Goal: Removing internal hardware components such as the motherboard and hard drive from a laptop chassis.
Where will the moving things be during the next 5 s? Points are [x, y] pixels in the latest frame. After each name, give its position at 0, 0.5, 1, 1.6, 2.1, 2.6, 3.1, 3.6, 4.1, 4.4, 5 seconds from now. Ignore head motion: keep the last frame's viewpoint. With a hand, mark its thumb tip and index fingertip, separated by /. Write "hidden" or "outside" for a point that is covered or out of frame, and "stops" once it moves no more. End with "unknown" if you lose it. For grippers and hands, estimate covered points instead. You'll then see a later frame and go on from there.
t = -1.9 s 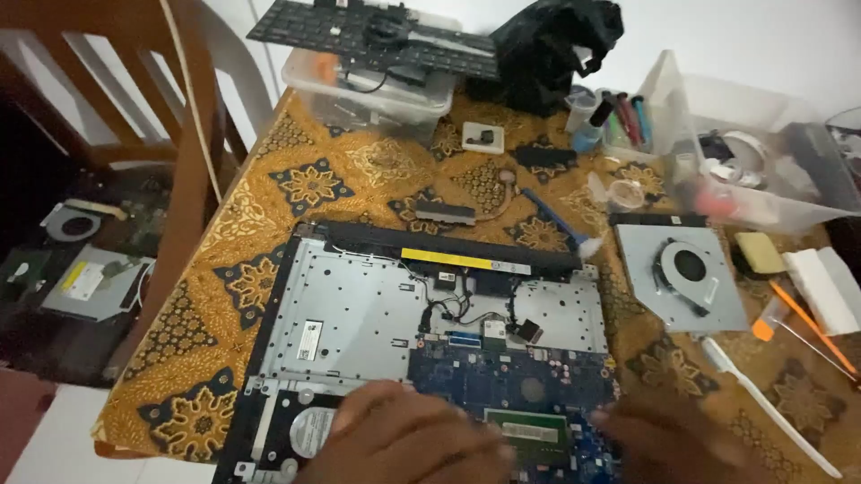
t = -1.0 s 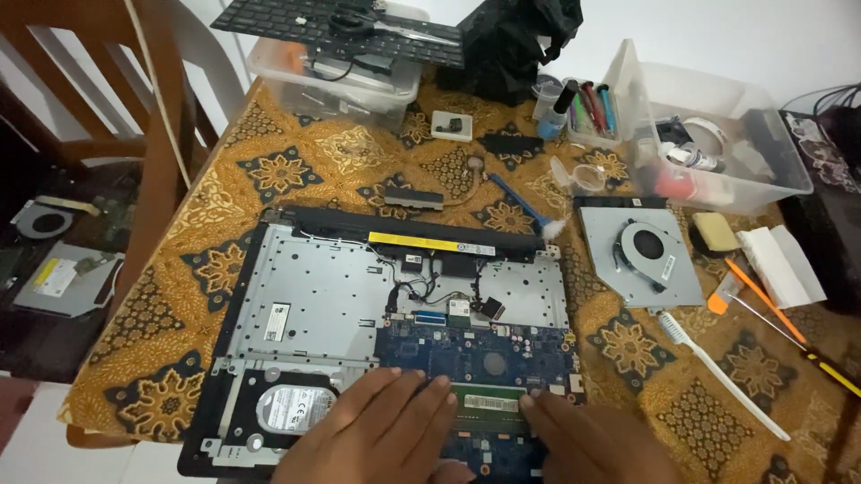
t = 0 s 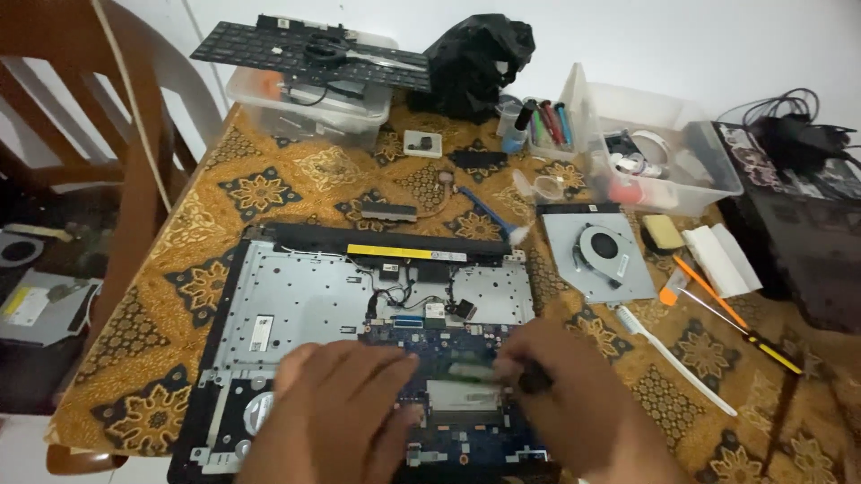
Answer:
green RAM module: [476, 372] [612, 250] stops
green precision screwdriver with black cap: [533, 380] [661, 261] hidden hidden hidden hidden hidden hidden hidden hidden [589, 466]
left hand: [415, 407]/[417, 359] [346, 435]/[348, 377] outside/[348, 350] [367, 482]/[356, 342] [384, 478]/[361, 332] [401, 463]/[356, 314] [400, 474]/[346, 312] [313, 470]/[322, 368] [302, 469]/[304, 368] [304, 473]/[305, 370] [304, 462]/[312, 367]
right hand: [511, 376]/[504, 377] [639, 258]/[637, 268] [534, 474]/[562, 367] [524, 463]/[549, 383] [527, 466]/[550, 365] [523, 458]/[543, 383] [534, 456]/[544, 379] [549, 456]/[554, 384] [545, 444]/[555, 372] [541, 453]/[551, 376] [549, 464]/[555, 376]

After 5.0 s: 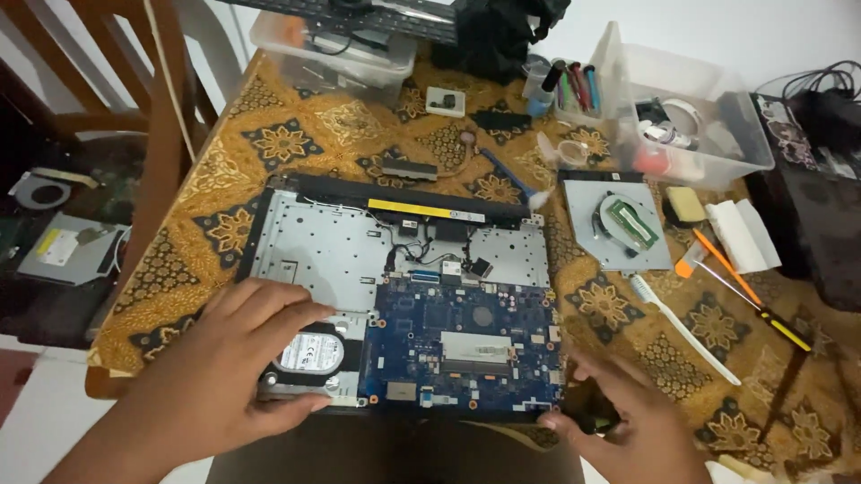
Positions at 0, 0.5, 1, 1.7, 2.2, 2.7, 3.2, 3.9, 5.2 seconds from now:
green precision screwdriver with black cap: [592, 422] [601, 427] [603, 422] [621, 389] [635, 364] [516, 194] [574, 209] hidden [440, 420]
left hand: [326, 400]/[335, 315] [326, 401]/[335, 313] [327, 403]/[338, 315] [365, 371]/[362, 309] [441, 205]/[462, 164] [426, 206]/[450, 204] [429, 227]/[449, 187] [431, 230]/[453, 186] [432, 218]/[450, 188]
right hand: [553, 418]/[565, 339] [558, 427]/[563, 343] [567, 420]/[568, 348] [575, 371]/[601, 380] [601, 343]/[586, 323] [500, 192]/[501, 184] [595, 215]/[577, 202] [477, 474]/[458, 440] [391, 349]/[401, 335]

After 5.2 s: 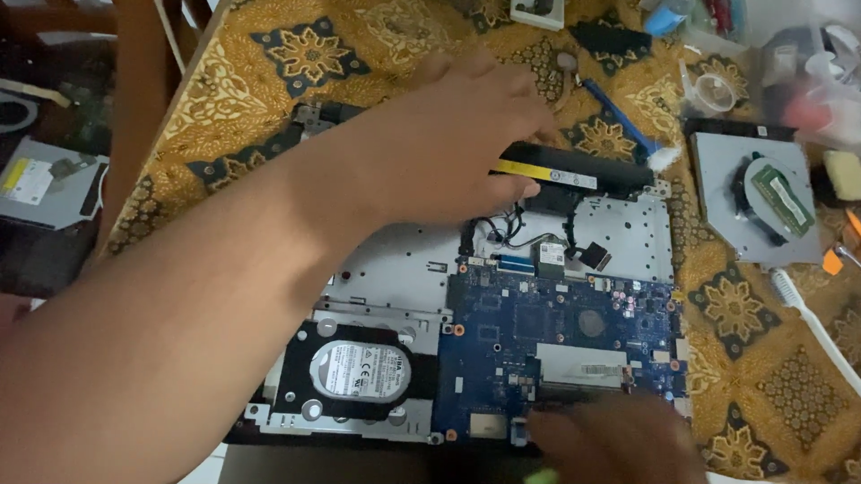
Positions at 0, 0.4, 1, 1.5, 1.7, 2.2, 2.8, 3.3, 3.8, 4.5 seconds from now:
green precision screwdriver with black cap: [541, 476] hidden hidden hidden hidden hidden hidden [819, 173] [651, 177] [598, 211]
left hand: [529, 187]/[554, 143] [527, 191]/[552, 142] [523, 194]/[550, 133] [521, 195]/[548, 141] [522, 196]/[549, 143] [521, 195]/[548, 135] [525, 199]/[553, 141] [542, 243]/[573, 150] [542, 237]/[578, 147] [547, 226]/[552, 216]
right hand: [463, 364]/[479, 347] outside/[519, 448] [511, 475]/[520, 442] [531, 473]/[521, 436] [507, 437]/[555, 470] [522, 465]/[524, 404] [491, 474]/[486, 416] [779, 179]/[679, 171] [626, 186]/[692, 133] [593, 216]/[574, 203]

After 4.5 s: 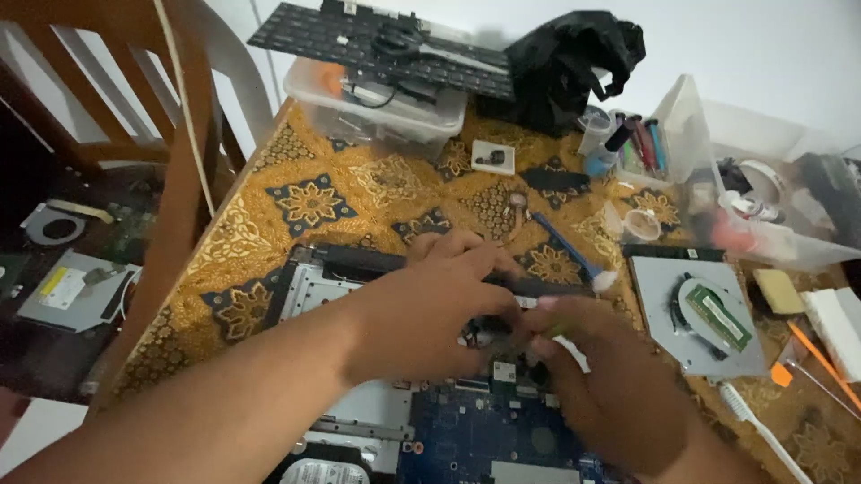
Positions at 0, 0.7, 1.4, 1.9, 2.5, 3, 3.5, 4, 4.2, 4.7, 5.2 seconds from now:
green precision screwdriver with black cap: [552, 332] [547, 321] [562, 315] [565, 329] [551, 331] [547, 320] [542, 326] [545, 334] [555, 330] [549, 322] [544, 330]
left hand: [500, 351]/[509, 338] [532, 349]/[508, 363] [549, 360]/[492, 362] [544, 356]/[476, 351] [553, 358]/[499, 347] [536, 353]/[470, 356] [541, 355]/[491, 350] [536, 365]/[512, 362] [533, 355]/[507, 362] [539, 364]/[498, 354] [510, 349]/[505, 334]
right hand: [546, 337]/[532, 323] [555, 338]/[570, 301] [548, 320]/[567, 280] [570, 327]/[596, 296] [555, 348]/[564, 307] [564, 329]/[561, 298] [543, 341]/[550, 305] [570, 338]/[557, 326] [583, 329]/[580, 306] [545, 335]/[557, 302] [568, 330]/[583, 291]

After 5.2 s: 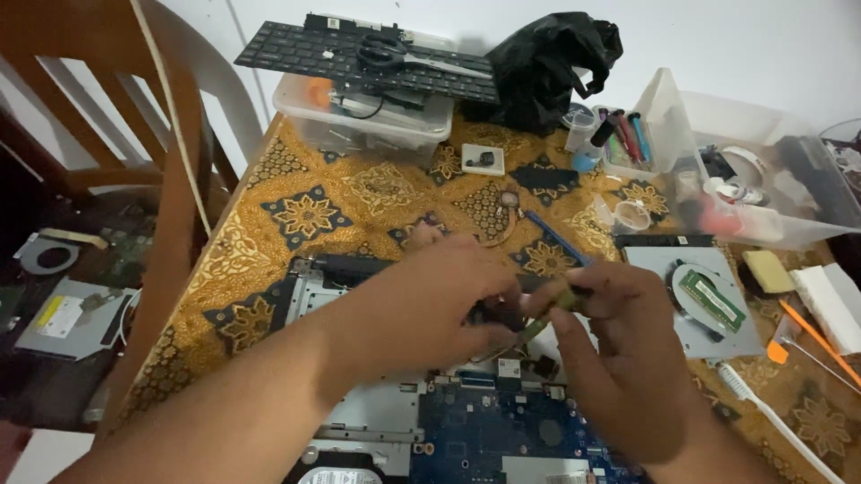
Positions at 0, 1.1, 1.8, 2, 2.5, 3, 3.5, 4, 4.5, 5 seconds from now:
green precision screwdriver with black cap: [543, 320] [540, 323] [548, 318] [546, 335] [540, 327] [557, 324] [601, 312] [578, 315] [597, 300] [560, 329]
left hand: [512, 341]/[506, 328] [494, 356]/[496, 364] [509, 348]/[505, 369] [517, 355]/[506, 364] [499, 348]/[500, 366] [513, 352]/[492, 359] [521, 362]/[506, 360] [516, 351]/[499, 344] [492, 360]/[502, 351] [503, 345]/[510, 356]
right hand: [566, 319]/[578, 280] [545, 330]/[571, 294] [565, 320]/[582, 285] [559, 329]/[575, 309] [578, 317]/[584, 299] [584, 319]/[600, 286] [604, 319]/[592, 291] [569, 334]/[577, 284] [618, 303]/[601, 295] [587, 324]/[587, 291]

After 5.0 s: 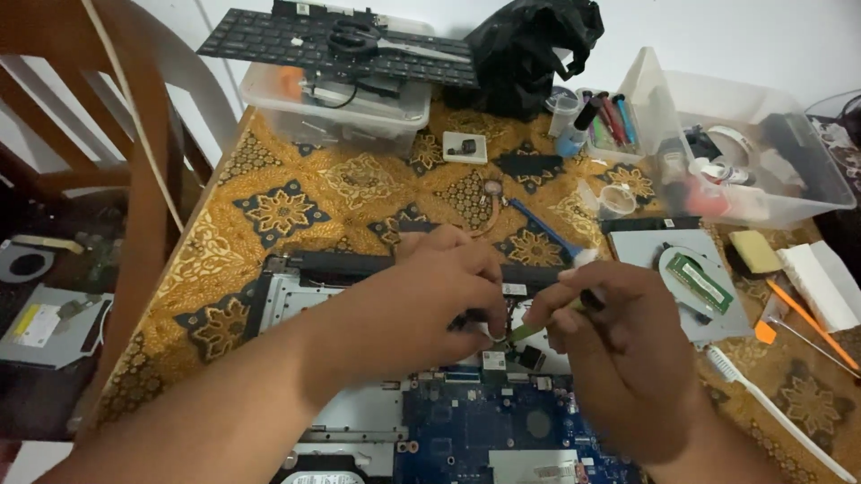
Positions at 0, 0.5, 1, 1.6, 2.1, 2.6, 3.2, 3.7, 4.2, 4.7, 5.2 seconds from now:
green precision screwdriver with black cap: [546, 319] [540, 317] [538, 320] [533, 314] [523, 327] [534, 305] [539, 299] [553, 285] [583, 288] [537, 334] [532, 329]
left hand: [489, 337]/[496, 348] [490, 342]/[496, 351] [489, 342]/[493, 353] [490, 344]/[497, 353] [514, 356]/[480, 355] [521, 343]/[484, 351] [481, 319]/[492, 327] [479, 361]/[477, 339] [486, 340]/[474, 347] [491, 342]/[471, 359] [490, 337]/[470, 354]
right hand: [573, 313]/[573, 278] [561, 312]/[574, 281] [568, 316]/[579, 284] [567, 312]/[569, 288] [526, 346]/[534, 313] [533, 315]/[562, 277] [541, 307]/[577, 262] [563, 281]/[600, 233] [559, 305]/[550, 258] [500, 341]/[509, 364] [497, 336]/[509, 366]

